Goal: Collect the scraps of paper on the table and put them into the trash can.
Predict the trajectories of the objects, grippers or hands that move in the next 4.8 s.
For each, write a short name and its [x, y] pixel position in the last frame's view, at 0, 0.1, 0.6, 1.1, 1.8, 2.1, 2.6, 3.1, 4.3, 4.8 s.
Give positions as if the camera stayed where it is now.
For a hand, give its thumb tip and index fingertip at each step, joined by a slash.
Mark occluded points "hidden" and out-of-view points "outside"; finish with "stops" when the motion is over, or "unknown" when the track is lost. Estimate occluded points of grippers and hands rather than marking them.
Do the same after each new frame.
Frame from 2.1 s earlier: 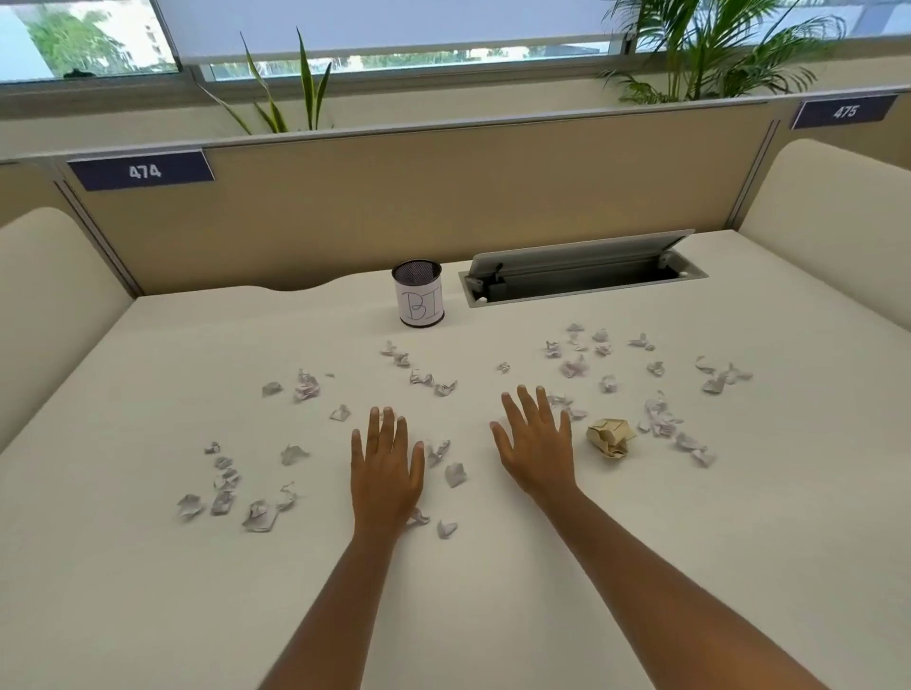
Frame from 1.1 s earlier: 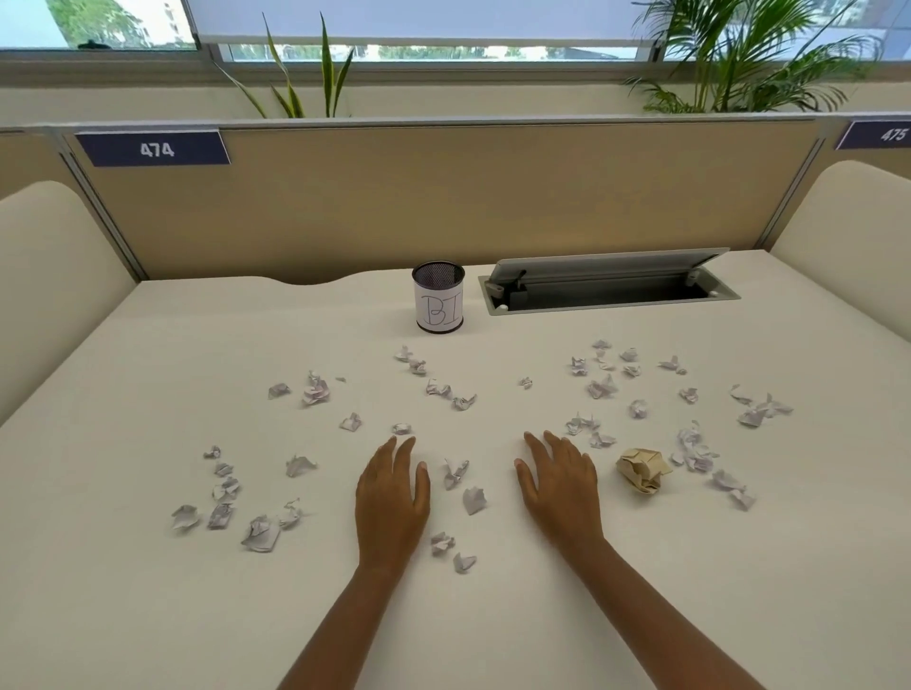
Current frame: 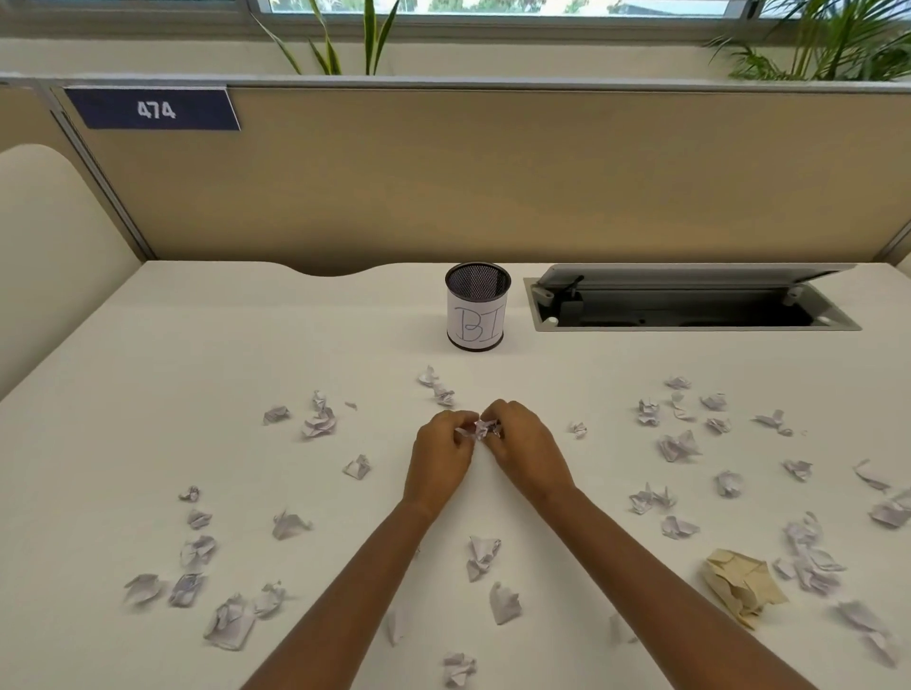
pair of crumpled white paper scraps: [481, 428] [484, 423] [505, 355] [480, 288] hidden hidden hidden hidden hidden hidden
pair of small white paper scraps: [437, 387] [437, 387] [437, 387] [446, 392] [461, 288] hidden hidden hidden hidden hidden
bunch of crumpled white paper scraps: [319, 420] [319, 420] [319, 420] [319, 420] [319, 420] [319, 420] [319, 420] [319, 420] [388, 361] [473, 268]
small white paper scrap: [357, 467] [357, 467] [357, 467] [357, 467] [357, 467] [357, 467] [357, 467] [357, 467] [453, 435] [473, 426]
left hand: [462, 432]/[473, 415] [462, 433]/[476, 414] [440, 403]/[437, 368] [440, 393]/[445, 380] [467, 288]/[468, 286] [495, 287]/[488, 271] [431, 383]/[445, 356] [343, 405]/[297, 370] [390, 354]/[389, 361] [453, 273]/[467, 274]
right hand: [488, 428]/[484, 415] [489, 426]/[484, 407] [505, 354]/[500, 351] [492, 280]/[478, 266] [513, 393]/[500, 378] [513, 394]/[501, 379] [504, 402]/[492, 390] [351, 416]/[357, 379] [455, 431]/[449, 429] [470, 426]/[467, 423]

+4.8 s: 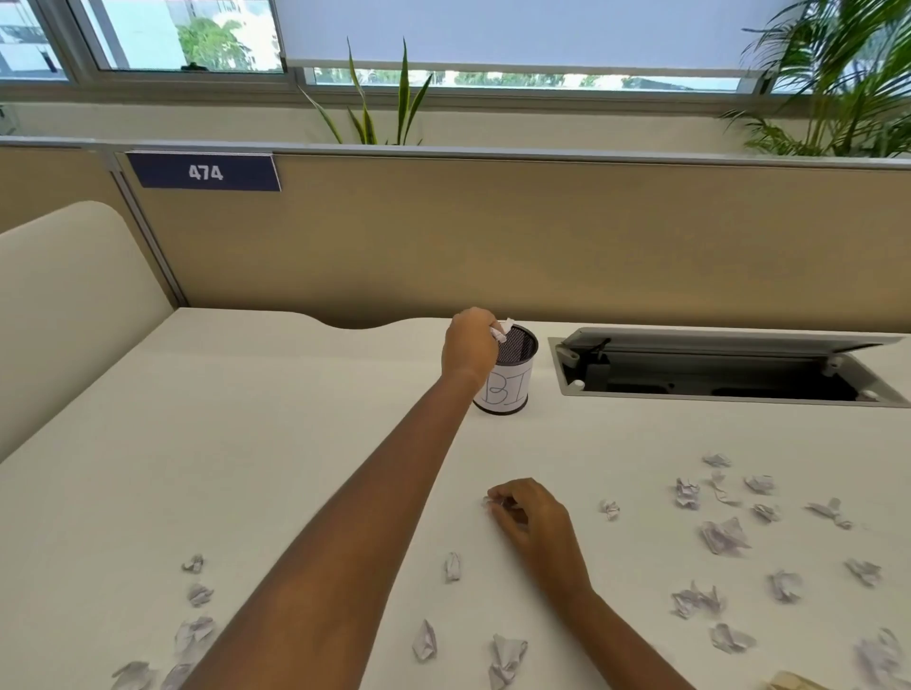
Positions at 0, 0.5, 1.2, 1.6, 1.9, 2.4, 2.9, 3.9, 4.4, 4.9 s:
small white paper scrap: [498, 501] [501, 496] [503, 336] hidden hidden hidden hidden hidden hidden hidden
small rolled white paper scrap: [453, 568] [453, 568] [453, 568] [453, 568] [453, 568] [479, 621] [509, 681] [564, 394] [505, 353] hidden
folded white paper scrap: [424, 642] [424, 642] [424, 642] [424, 642] [424, 642] hidden hidden [444, 554] [456, 462] [508, 338]
left hand: [481, 336]/[495, 336] [489, 337]/[494, 308] [424, 446]/[416, 420] [414, 468]/[413, 441] [412, 503]/[408, 467] [426, 607]/[416, 563] outside/[466, 641] [448, 553]/[456, 557] [462, 463]/[463, 464] [501, 342]/[508, 342]
right hand: [495, 500]/[491, 496] [501, 497]/[494, 492] [509, 331]/[503, 330] [519, 438]/[505, 426] [462, 528]/[463, 503] [484, 593]/[471, 586] [494, 677]/[487, 613] [552, 397]/[541, 391] [508, 337]/[499, 320] [552, 465]/[523, 447]

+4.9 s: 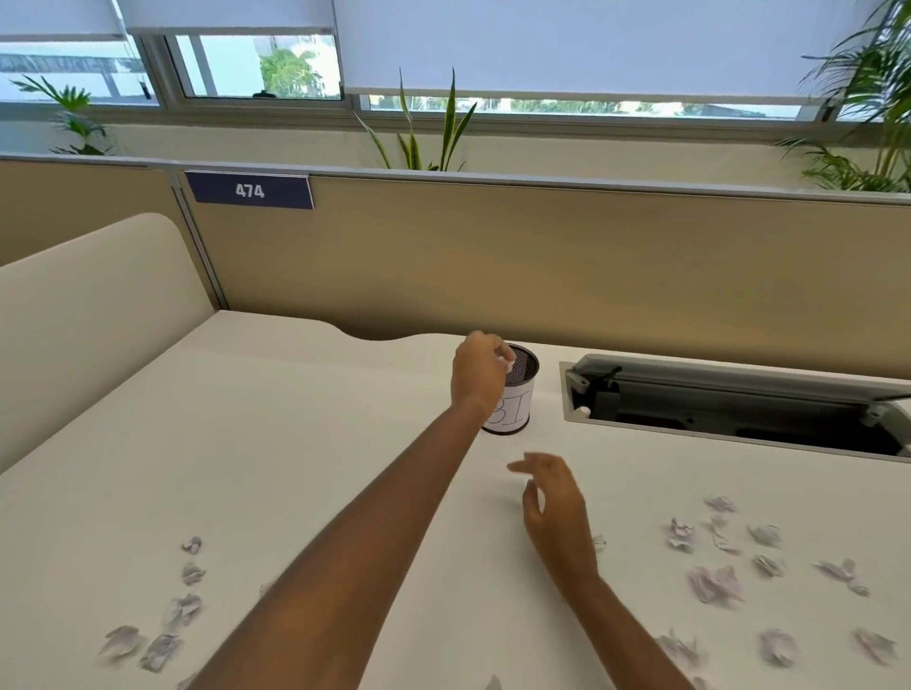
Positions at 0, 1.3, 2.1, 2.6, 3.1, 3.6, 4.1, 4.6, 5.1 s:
two crumpled white paper scraps: hidden [490, 682] outside [461, 651] [525, 443] [515, 353] hidden hidden hidden
small crumpled white paper scrap: [192, 573] [192, 573] [192, 573] [192, 573] [192, 573] [192, 573] [192, 573] [211, 564] [230, 555]
left hand: [498, 362]/[506, 363] [408, 664]/[433, 621] outside/[380, 689] outside [413, 661]/[405, 593] [418, 528]/[421, 479] [404, 522]/[416, 484] [253, 535]/[271, 488] [201, 576]/[212, 532]
right hand: [539, 490]/[512, 468] outside/[459, 681] outside outside/[417, 689] [494, 448]/[491, 444] [514, 352]/[506, 352] [459, 431]/[447, 421] [248, 599]/[275, 541] [249, 648]/[234, 624]

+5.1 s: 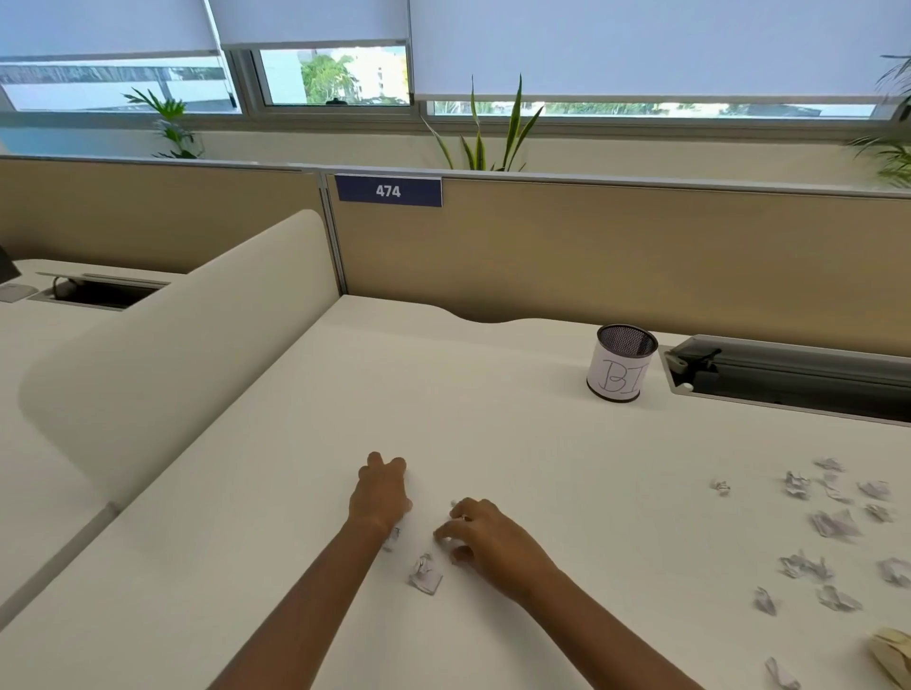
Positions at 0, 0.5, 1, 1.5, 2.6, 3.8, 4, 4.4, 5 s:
crumpled white paper scrap: [455, 509] [542, 490] [638, 341] [623, 345] hidden hidden hidden hidden hidden
small crumpled white paper scrap: [422, 479] [435, 474] [518, 424] [598, 348] hidden hidden hidden hidden hidden
flat crumpled white paper scrap: [424, 575] [424, 575] [424, 575] [424, 575] [424, 575] [435, 573] [488, 558] [587, 451] [635, 322]
tiny white paper scrap: [387, 471] [387, 471] [387, 471] [387, 471] [387, 471] [387, 471] [436, 457] [452, 456] [474, 456]
left hand: [402, 493]/[399, 464] [419, 469]/[431, 467] [517, 427]/[522, 429] [596, 348]/[598, 352] [591, 429]/[606, 402] [432, 494]/[427, 451] [438, 484]/[434, 443] [480, 467]/[461, 430] [503, 472]/[500, 440]
right hand: [457, 543]/[438, 527] [545, 487]/[531, 482] [643, 337]/[632, 340] [665, 342]/[648, 326] [613, 490]/[590, 477] [452, 573]/[440, 570] [493, 551]/[479, 539] [581, 448]/[575, 450] [640, 319]/[631, 322]

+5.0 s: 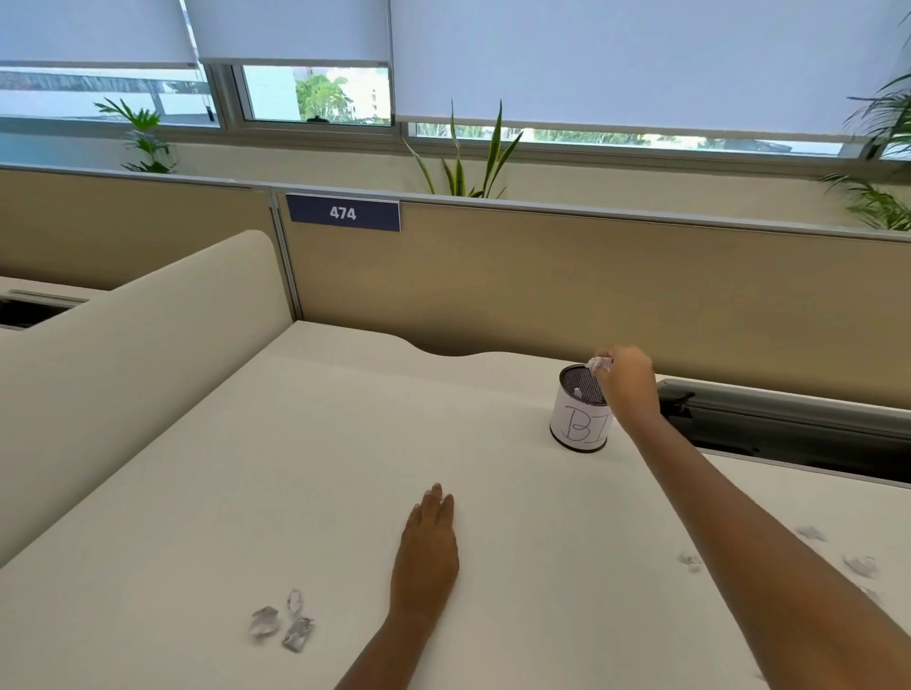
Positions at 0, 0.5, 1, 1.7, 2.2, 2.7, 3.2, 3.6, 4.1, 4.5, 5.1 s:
tiny white paper scrap: [414, 518] [436, 518] hidden hidden hidden hidden hidden hidden hidden hidden hidden
bunch of white paper scraps: [298, 633] [298, 633] [368, 582] [319, 615] [405, 562] [495, 489] [517, 441] [571, 380] [601, 392] hidden hidden
curled white paper scrap: [263, 622] [263, 622] [281, 626] [306, 631] [411, 569] [559, 445] [584, 388] hidden hidden hidden hidden
left hand: [448, 536]/[448, 496] [426, 523]/[442, 503] [286, 549]/[315, 543] [295, 627]/[312, 633] [405, 560]/[414, 561] [494, 484]/[513, 479] [514, 423]/[527, 427] [550, 356]/[560, 368] [589, 374]/[601, 369] [584, 536]/[596, 508] [660, 559]/[649, 514]
right hand: [603, 363]/[594, 366] [567, 446]/[547, 427] [374, 577]/[350, 571] [299, 634]/[314, 601] [421, 567]/[417, 571] [550, 443]/[548, 446] [590, 383]/[579, 374] [639, 448]/[621, 413] [583, 548]/[559, 526] [616, 574]/[600, 586] [796, 567]/[764, 548]

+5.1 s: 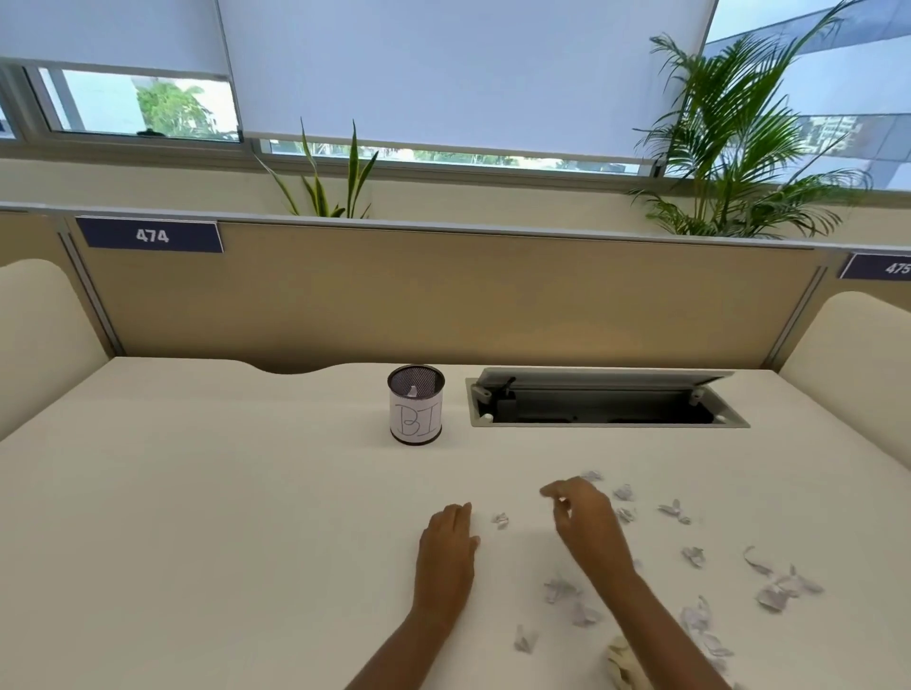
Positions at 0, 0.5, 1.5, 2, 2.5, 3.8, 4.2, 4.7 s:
handful of white paper scraps: [612, 494] [612, 494] [492, 480] [425, 376] hidden hidden hidden hidden
wad of white paper scraps: [591, 536] [591, 536] [591, 536] [591, 536] [591, 536] [513, 501] [440, 443] [427, 384]
left hand: [473, 525]/[467, 488] [551, 512]/[554, 470] [483, 469]/[503, 465] [410, 369]/[431, 357] [417, 357]/[420, 353] [509, 486]/[528, 492] [433, 435]/[452, 428] [397, 347]/[413, 356]
right hand: [565, 504]/[545, 495] [594, 503]/[587, 460] [484, 461]/[471, 453] [496, 495]/[502, 475] [499, 508]/[500, 475] [514, 481]/[505, 475] [499, 497]/[500, 469] [502, 518]/[507, 485]

